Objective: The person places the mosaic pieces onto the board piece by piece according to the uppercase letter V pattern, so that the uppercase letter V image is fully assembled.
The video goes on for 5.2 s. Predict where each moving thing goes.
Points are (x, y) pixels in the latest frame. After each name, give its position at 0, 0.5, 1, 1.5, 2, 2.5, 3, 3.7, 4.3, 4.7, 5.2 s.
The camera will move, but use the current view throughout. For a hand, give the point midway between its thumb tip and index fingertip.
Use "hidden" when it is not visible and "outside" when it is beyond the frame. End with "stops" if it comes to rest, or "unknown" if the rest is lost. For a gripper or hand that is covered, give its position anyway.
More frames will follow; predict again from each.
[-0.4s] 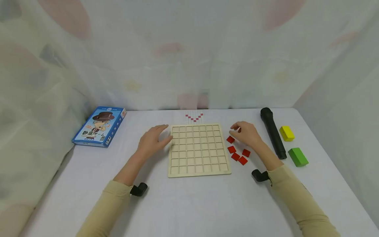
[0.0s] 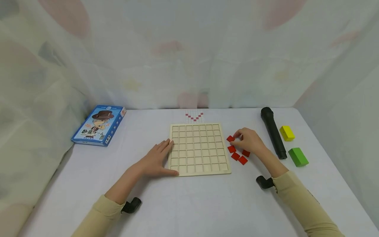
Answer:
red square mosaic tile: (230, 139) (228, 139) (208, 152) (199, 160) stops
red square mosaic tile: (232, 149) (232, 149) (232, 149) (232, 149) (232, 149) (231, 149) (231, 149) (233, 146) (214, 144) (198, 149) (191, 152)
right hand: (229, 141) (226, 141) (207, 154) (197, 161) (197, 161) (214, 152) (230, 149) (232, 147) (211, 147) (196, 151) (189, 154)

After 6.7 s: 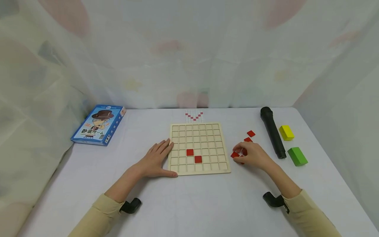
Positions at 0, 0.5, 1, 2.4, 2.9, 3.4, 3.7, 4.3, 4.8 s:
red square mosaic tile: (235, 155) (235, 151) (222, 146) (182, 146) stops
right hand: (230, 156) (232, 152) (218, 148) (178, 148) (186, 144) (213, 137) (230, 137) (243, 141) (239, 141)

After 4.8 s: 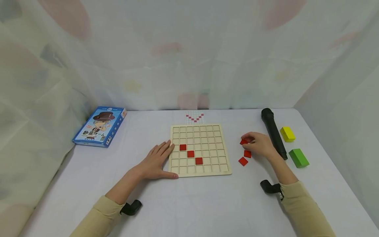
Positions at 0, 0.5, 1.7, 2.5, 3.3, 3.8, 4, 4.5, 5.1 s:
red square mosaic tile: (244, 142) (227, 141) (183, 141) (176, 141) stops
red square mosaic tile: (252, 135) (252, 135) (252, 135) (252, 135) (252, 135) (251, 135) (250, 135) (250, 135) (244, 135)
right hand: (239, 142) (222, 141) (177, 141) (169, 142) (203, 132) (233, 131) (243, 131) (245, 134) (239, 135)

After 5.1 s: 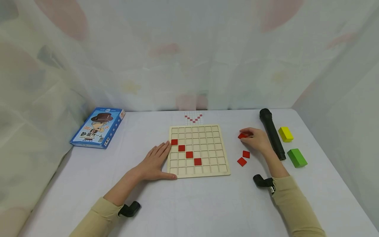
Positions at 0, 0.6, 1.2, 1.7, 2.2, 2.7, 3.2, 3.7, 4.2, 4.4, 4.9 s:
red square mosaic tile: (242, 136) (224, 141) (208, 151) (205, 153) stops
red square mosaic tile: (246, 154) (246, 154) (246, 154) (246, 154) (246, 154) (246, 154) (246, 154) (245, 153) (241, 152) (236, 150) (219, 147)
right hand: (237, 136) (219, 141) (203, 151) (199, 154) (200, 152) (220, 150) (240, 155) (243, 154) (239, 152) (234, 150) (216, 148)

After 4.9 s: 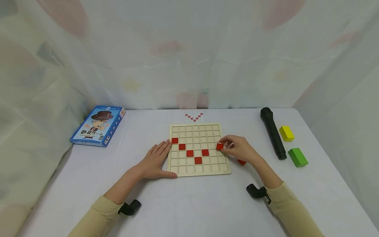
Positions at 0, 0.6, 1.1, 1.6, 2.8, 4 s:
red square mosaic tile: (220, 146) (212, 145) stops
red square mosaic tile: (242, 162) (242, 162) (242, 162) (242, 162) (241, 159) (224, 142)
right hand: (217, 147) (209, 146) (209, 147) (218, 149) (238, 160) (221, 143)

